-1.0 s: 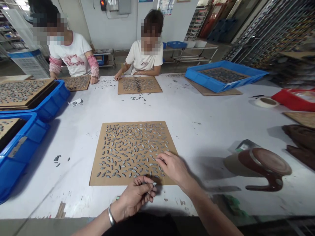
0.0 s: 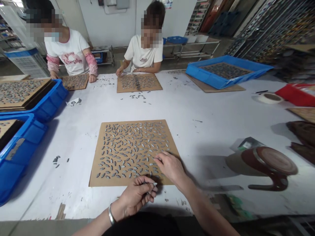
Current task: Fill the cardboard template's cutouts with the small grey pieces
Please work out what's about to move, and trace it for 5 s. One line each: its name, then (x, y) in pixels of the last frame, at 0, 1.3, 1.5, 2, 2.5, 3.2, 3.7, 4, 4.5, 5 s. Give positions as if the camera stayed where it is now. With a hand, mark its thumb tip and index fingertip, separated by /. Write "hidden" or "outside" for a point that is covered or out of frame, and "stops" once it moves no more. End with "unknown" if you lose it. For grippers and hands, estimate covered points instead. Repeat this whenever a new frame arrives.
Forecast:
small grey piece: (156, 184) (153, 182) (153, 181) (154, 173) (153, 157) hidden hidden hidden hidden hidden
small grey piece: hidden hidden hidden hidden hidden hidden (152, 181) (158, 154) (154, 152) hidden
left hand: (155, 184)/(152, 183) (154, 183)/(150, 183) (154, 183)/(151, 183) (152, 179)/(150, 181) (150, 176)/(149, 180) (149, 174)/(157, 181) (153, 179)/(151, 182) (153, 178)/(151, 182) (150, 177)/(150, 180) (150, 174)/(156, 179)
right hand: (157, 158)/(156, 161) (153, 162)/(151, 165) (157, 168)/(155, 171) (158, 170)/(156, 173) (156, 157)/(155, 159) (153, 189)/(150, 194) (156, 177)/(152, 179) (160, 156)/(159, 158) (156, 151)/(155, 154) (155, 184)/(148, 184)

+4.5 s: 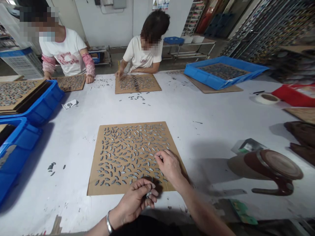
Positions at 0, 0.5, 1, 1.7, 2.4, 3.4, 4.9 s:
handful of small grey pieces: (148, 193) (152, 198) (150, 197) (151, 194) (153, 198) (150, 195) (154, 201)
left hand: (152, 184)/(152, 187) (152, 181)/(158, 186) (152, 183)/(157, 189) (149, 179)/(158, 184) (154, 185)/(159, 189) (153, 181)/(158, 186) (160, 191)/(156, 193)
right hand: (157, 155)/(156, 158) (157, 191)/(150, 191) (161, 156)/(158, 158) (161, 181)/(155, 181) (163, 184)/(159, 187) (163, 174)/(161, 177) (162, 194)/(159, 197)

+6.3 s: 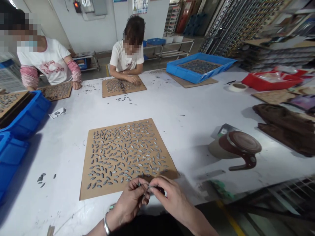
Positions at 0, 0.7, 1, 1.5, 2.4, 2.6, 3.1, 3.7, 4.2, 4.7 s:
handful of small grey pieces: (144, 195) (138, 191) (140, 191) (141, 194) (139, 190) (139, 190) (138, 185) stops
small grey piece: (149, 189) (155, 154) hidden hidden hidden hidden hidden hidden hidden hidden
small grey piece: hidden hidden hidden (145, 186) (161, 150) (157, 142) hidden hidden hidden hidden
small grey piece: hidden hidden hidden hidden hidden hidden (140, 177) (151, 139) (151, 141) hidden
left hand: (149, 185)/(147, 189) (142, 179)/(139, 183) (144, 179)/(147, 181) (148, 186)/(145, 185) (145, 183)/(145, 183) (143, 180)/(144, 183) (141, 177)/(143, 184) (139, 177)/(139, 184) (140, 176)/(139, 183) (142, 176)/(142, 184)
right hand: (153, 190)/(150, 192) (157, 152)/(155, 155) (159, 163)/(157, 166) (150, 186)/(147, 188) (161, 152)/(160, 154) (158, 144)/(157, 147) (144, 176)/(143, 180) (153, 139)/(152, 142) (154, 141)/(153, 144) (153, 164)/(149, 167)

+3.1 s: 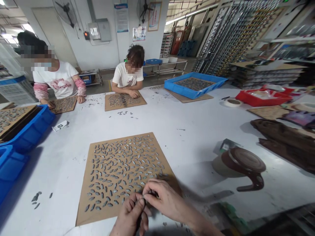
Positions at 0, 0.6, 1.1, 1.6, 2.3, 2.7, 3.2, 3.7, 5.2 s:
handful of small grey pieces: (141, 207) (140, 207) (140, 207) (142, 206) (140, 208) (138, 206) (143, 207) (137, 205) (135, 203)
small grey piece: (143, 197) (153, 154) (153, 156) hidden hidden hidden hidden hidden hidden
small grey piece: hidden (143, 197) (143, 197) (145, 197) (152, 152) (151, 151) hidden hidden hidden
small grey piece: hidden hidden hidden hidden hidden hidden (147, 200) (144, 198) (146, 148)
left hand: (144, 197)/(146, 206) (142, 197)/(142, 206) (142, 196)/(141, 205) (145, 196)/(145, 206) (142, 197)/(140, 207) (141, 196)/(140, 205) (145, 198)/(145, 202) (143, 199)/(141, 203) (136, 195)/(142, 199)
right hand: (148, 196)/(146, 201) (155, 154)/(155, 157) (156, 156)/(155, 159) (156, 183)/(153, 185) (156, 153)/(153, 155) (152, 151)/(151, 152) (152, 190)/(150, 194) (148, 198)/(145, 201) (148, 148)/(146, 149)

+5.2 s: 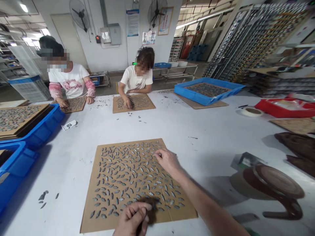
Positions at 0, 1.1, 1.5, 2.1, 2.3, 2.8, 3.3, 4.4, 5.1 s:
handful of small grey pieces: (143, 214) (143, 212) (142, 209) (142, 209) (142, 208) (139, 210) (139, 203) (126, 187) (129, 190)
small grey piece: hidden hidden (148, 206) (159, 155) (160, 156) hidden hidden hidden hidden
small grey piece: hidden hidden hidden hidden hidden (144, 204) (147, 190) (147, 150) (146, 155)
left hand: (144, 206)/(150, 211) (145, 207)/(148, 209) (146, 205)/(146, 207) (144, 205)/(144, 209) (145, 203)/(145, 208) (140, 197)/(142, 208) (141, 188)/(142, 195) (127, 177)/(130, 180) (131, 180)/(132, 183)
right hand: (157, 154)/(155, 156) (159, 157)/(157, 160) (158, 185)/(158, 191) (162, 155)/(160, 157) (162, 156)/(161, 159) (155, 184)/(153, 186) (152, 186)/(151, 190) (149, 150)/(148, 152) (146, 155)/(145, 158)

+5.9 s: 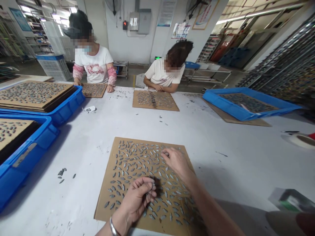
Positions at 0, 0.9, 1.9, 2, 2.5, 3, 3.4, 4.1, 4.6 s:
handful of small grey pieces: (149, 191) (147, 191) (146, 189) (146, 189) (145, 186) (147, 189) (149, 195) (152, 201) (155, 201)
small grey piece: hidden (151, 183) (149, 179) (150, 179) (154, 150) (152, 150) hidden hidden hidden
small grey piece: hidden hidden hidden hidden hidden hidden hidden (157, 190) (152, 166)
left hand: (154, 183)/(152, 182) (152, 182)/(149, 185) (149, 179)/(149, 185) (149, 179)/(149, 186) (147, 176)/(146, 178) (148, 176)/(150, 181) (147, 177)/(154, 180) (157, 188)/(156, 196) (160, 190)/(160, 197)
right hand: (164, 154)/(162, 155) (153, 151)/(152, 153) (152, 178)/(151, 180) (152, 180)/(150, 182) (155, 152)/(153, 155) (154, 150)/(153, 152) (153, 189)/(148, 192) (161, 190)/(157, 186) (153, 166)/(151, 167)

